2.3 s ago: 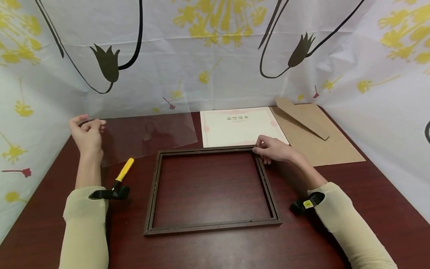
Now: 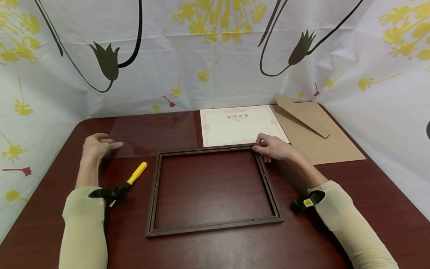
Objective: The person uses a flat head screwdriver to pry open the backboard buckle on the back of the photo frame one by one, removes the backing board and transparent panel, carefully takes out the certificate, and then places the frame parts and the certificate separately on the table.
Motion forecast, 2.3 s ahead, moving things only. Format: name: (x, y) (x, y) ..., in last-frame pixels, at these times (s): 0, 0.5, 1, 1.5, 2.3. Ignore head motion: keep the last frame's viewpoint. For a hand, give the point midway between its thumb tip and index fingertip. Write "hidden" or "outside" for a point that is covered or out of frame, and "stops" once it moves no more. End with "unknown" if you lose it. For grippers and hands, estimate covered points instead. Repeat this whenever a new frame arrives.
left hand: (118, 138) (124, 141) (126, 141) stops

